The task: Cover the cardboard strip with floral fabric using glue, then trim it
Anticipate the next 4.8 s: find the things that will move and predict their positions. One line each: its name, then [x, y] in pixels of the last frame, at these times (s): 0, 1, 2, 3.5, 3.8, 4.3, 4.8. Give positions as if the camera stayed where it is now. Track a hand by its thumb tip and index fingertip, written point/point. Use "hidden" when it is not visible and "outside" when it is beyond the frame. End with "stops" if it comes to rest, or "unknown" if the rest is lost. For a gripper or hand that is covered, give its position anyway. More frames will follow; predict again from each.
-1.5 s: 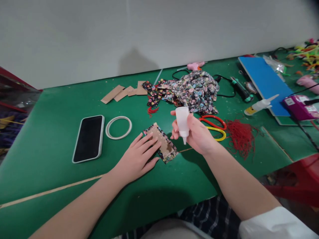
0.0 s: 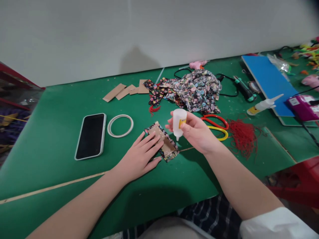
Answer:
white glue bottle with yellow label: [179, 123] [160, 110] [160, 111] [157, 113] [156, 114] [158, 116] [166, 123]
right hand: [181, 124]/[175, 116] [148, 107]/[160, 113] [151, 106]/[161, 112] [145, 115]/[155, 116] [144, 116]/[155, 117] [148, 121]/[157, 120] [154, 127]/[163, 126]

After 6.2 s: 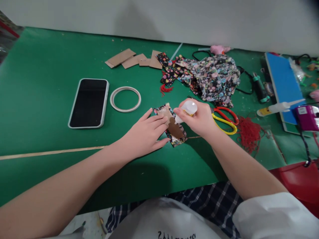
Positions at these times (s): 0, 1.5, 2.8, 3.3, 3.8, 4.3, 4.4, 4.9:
white glue bottle with yellow label: [187, 110] [198, 124] [191, 111] [225, 115] [211, 107] [199, 113] [194, 110] [183, 105]
left hand: [169, 139]/[168, 128] [169, 139]/[167, 128] [167, 137]/[169, 128] [160, 149]/[166, 143] unknown
right hand: [175, 110]/[182, 115] [183, 124]/[189, 128] [177, 111]/[184, 115] [231, 102]/[219, 109] [217, 106]/[214, 106] [189, 109]/[196, 111] [183, 109]/[191, 110] [174, 106]/[181, 105]

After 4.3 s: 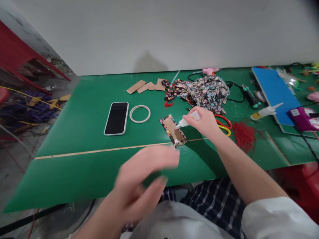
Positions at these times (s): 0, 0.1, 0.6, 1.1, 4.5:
white glue bottle with yellow label: [190, 119] [186, 117] [179, 115] [192, 118] [194, 109]
right hand: [184, 117]/[190, 118] [179, 117]/[186, 117] [173, 116]/[179, 115] [186, 116]/[191, 116] [204, 117]/[207, 111]

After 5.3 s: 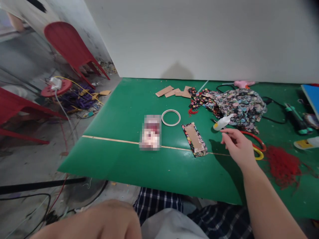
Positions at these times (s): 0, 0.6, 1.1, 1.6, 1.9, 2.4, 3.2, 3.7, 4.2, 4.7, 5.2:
cardboard strip on floral fabric: [194, 139] [194, 138] [195, 139] [196, 139] [196, 138] [196, 138] [196, 137] [195, 138] [195, 138] [195, 138] [190, 134]
right hand: [222, 136]/[221, 132] [211, 136]/[208, 132] [196, 123]/[192, 121] [193, 122]/[191, 122] [194, 126]/[194, 126] [195, 124]/[196, 126] [194, 121]/[194, 123] [192, 123]/[192, 122] [192, 122]/[191, 123] [196, 123]/[195, 123] [192, 145]/[192, 138]

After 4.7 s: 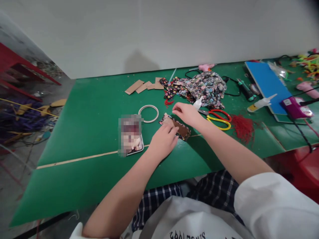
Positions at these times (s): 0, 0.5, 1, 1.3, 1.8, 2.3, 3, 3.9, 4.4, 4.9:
left hand: [177, 135]/[178, 128] [157, 121]/[157, 115] [156, 153]/[159, 144] [165, 147]/[168, 138] [183, 145]/[185, 135] [186, 145]/[185, 131] [186, 144]/[183, 130] [188, 148]/[184, 130] stops
right hand: [174, 113]/[173, 113] [175, 135]/[174, 128] [182, 134]/[175, 133] [184, 132]/[177, 128] [185, 119]/[180, 120] [185, 121]/[181, 122] [183, 122]/[182, 124] [184, 122]/[183, 123] [185, 122]/[184, 125] [185, 127]/[184, 127]

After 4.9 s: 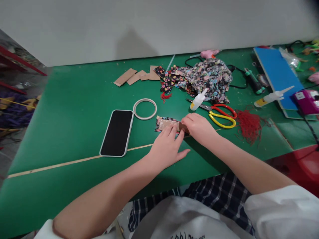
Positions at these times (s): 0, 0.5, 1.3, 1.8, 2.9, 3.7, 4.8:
cardboard strip on floral fabric: [174, 125] [179, 126] [183, 126] [183, 127] [184, 129] [185, 128] [171, 125]
left hand: [188, 150]/[183, 130] [190, 142]/[182, 127] [189, 135]/[183, 128] [190, 135]/[184, 127] [189, 135]/[185, 128] [189, 137]/[185, 128] [166, 117]/[167, 118]
right hand: [184, 125]/[183, 125] [185, 126]/[184, 127] [192, 123]/[184, 120] [189, 130]/[183, 122] [195, 129]/[187, 124] [191, 126]/[183, 124] [178, 131]/[180, 127]

